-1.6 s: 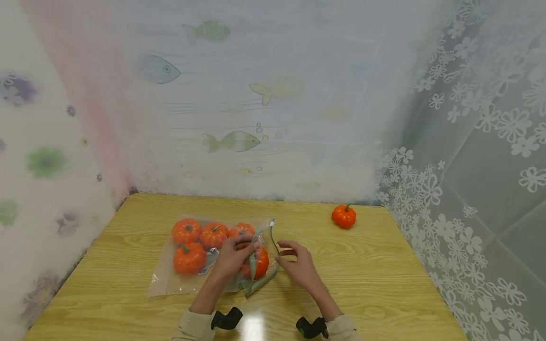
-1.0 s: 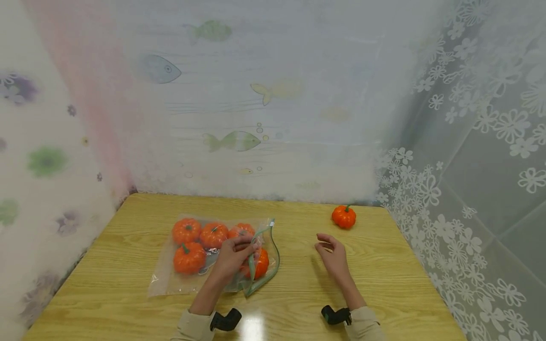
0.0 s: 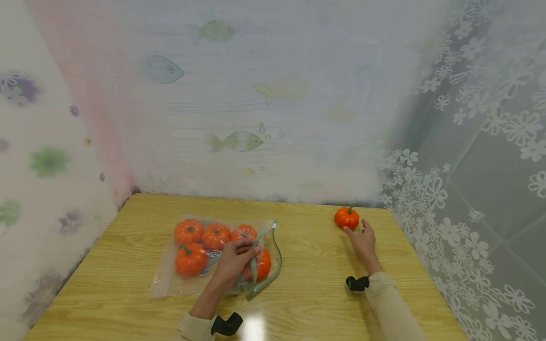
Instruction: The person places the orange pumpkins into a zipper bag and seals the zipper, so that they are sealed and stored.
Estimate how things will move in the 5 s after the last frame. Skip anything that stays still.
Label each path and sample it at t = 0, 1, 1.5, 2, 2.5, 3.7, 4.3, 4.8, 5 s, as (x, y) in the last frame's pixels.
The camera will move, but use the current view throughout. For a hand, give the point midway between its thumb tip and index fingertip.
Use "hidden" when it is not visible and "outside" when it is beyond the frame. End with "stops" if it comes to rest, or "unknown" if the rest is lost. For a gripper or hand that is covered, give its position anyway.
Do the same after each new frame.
small orange pumpkin: (346, 219) (347, 218) (347, 219) (339, 221) (324, 226) (280, 260) (269, 265) (263, 265) (264, 264)
right hand: (351, 223) (348, 217) (347, 217) (340, 220) (324, 227) (281, 258) (269, 262) (262, 261) (264, 260)

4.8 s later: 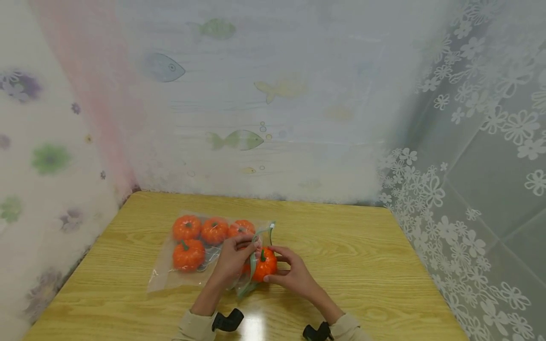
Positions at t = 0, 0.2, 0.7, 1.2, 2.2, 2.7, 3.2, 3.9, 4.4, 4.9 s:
small orange pumpkin: (264, 264) (265, 264) (260, 262) (253, 265) (249, 265) (249, 265) (249, 265) (248, 263) (249, 258) (246, 254)
left hand: (256, 240) (254, 239) (256, 240) (255, 239) (255, 240) (251, 242) (242, 261) (235, 301) (239, 286) (237, 285)
right hand: (263, 260) (264, 259) (261, 258) (253, 258) (265, 255) (279, 238) (274, 224) (268, 223) (267, 216) (273, 212)

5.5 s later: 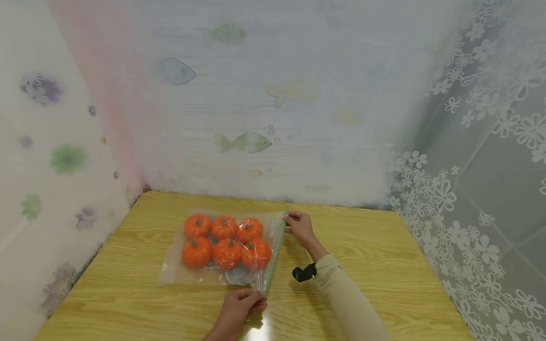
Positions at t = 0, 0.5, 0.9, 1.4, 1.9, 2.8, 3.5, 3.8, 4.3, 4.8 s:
clear zipper bag of pumpkins: (225, 249) (230, 255) (231, 256) (233, 259) stops
small orange pumpkin: (256, 255) (263, 260) (264, 259) (267, 258) (268, 262) stops
left hand: (263, 294) (276, 291) (280, 295) (289, 291) (300, 316) (271, 204) (280, 212) stops

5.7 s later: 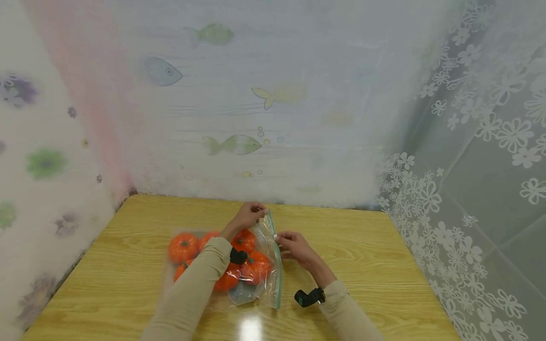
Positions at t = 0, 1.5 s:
small orange pumpkin: (255, 268) (252, 258)
left hand: (265, 212) (260, 202)
right hand: (271, 238) (273, 266)

